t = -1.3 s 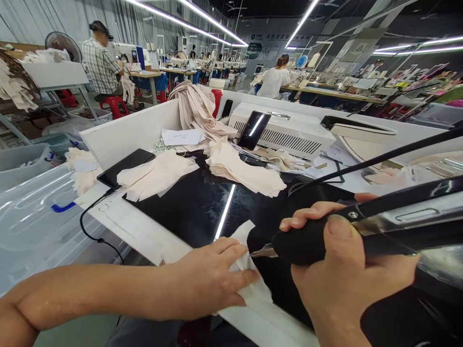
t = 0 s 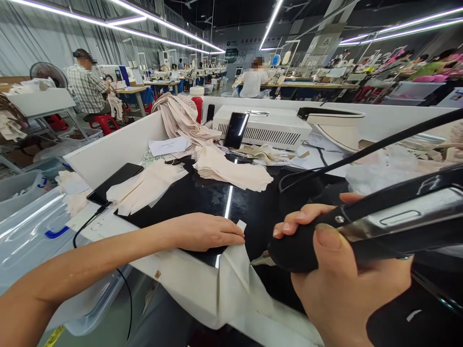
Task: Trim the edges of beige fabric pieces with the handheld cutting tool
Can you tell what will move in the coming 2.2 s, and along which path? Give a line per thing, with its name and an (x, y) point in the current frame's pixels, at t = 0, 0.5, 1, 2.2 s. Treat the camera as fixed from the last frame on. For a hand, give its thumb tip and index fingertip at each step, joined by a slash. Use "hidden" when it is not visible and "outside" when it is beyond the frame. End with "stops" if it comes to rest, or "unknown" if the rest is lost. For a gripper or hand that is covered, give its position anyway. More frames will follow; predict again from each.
black handheld cutting tool: (369, 224) (363, 226) (360, 227) (360, 212)
left hand: (219, 236)/(243, 245) (213, 237)/(240, 256) (215, 237)/(241, 255) (220, 242)/(246, 262)
right hand: (301, 206)/(340, 201) (301, 207)/(339, 200) (300, 209)/(340, 197) (296, 197)/(341, 191)

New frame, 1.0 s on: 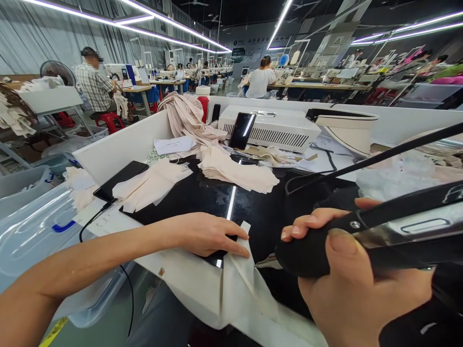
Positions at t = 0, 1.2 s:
black handheld cutting tool: (376, 234) (376, 218)
right hand: (311, 213)/(354, 202) (307, 200)/(355, 195)

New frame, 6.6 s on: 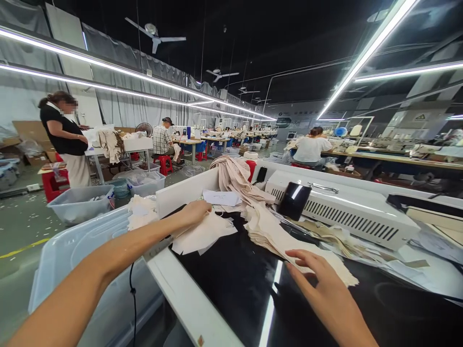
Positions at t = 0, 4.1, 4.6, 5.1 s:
beige fabric piece: (205, 231) (289, 338) outside outside
left hand: (213, 221)/(211, 213) (300, 318)/(301, 314) outside outside

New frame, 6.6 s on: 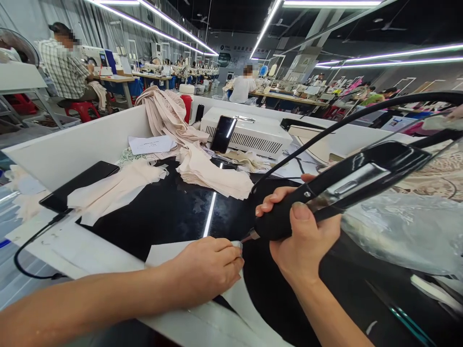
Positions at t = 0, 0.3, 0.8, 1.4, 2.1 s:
right hand: (285, 195)/(292, 193) (284, 194)/(292, 192) (283, 192)/(296, 185) stops

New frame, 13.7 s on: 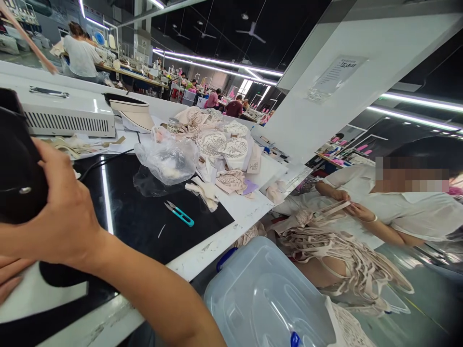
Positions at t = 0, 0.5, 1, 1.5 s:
black handheld cutting tool: hidden hidden (50, 190) (122, 176)
beige fabric piece: hidden hidden (33, 278) outside

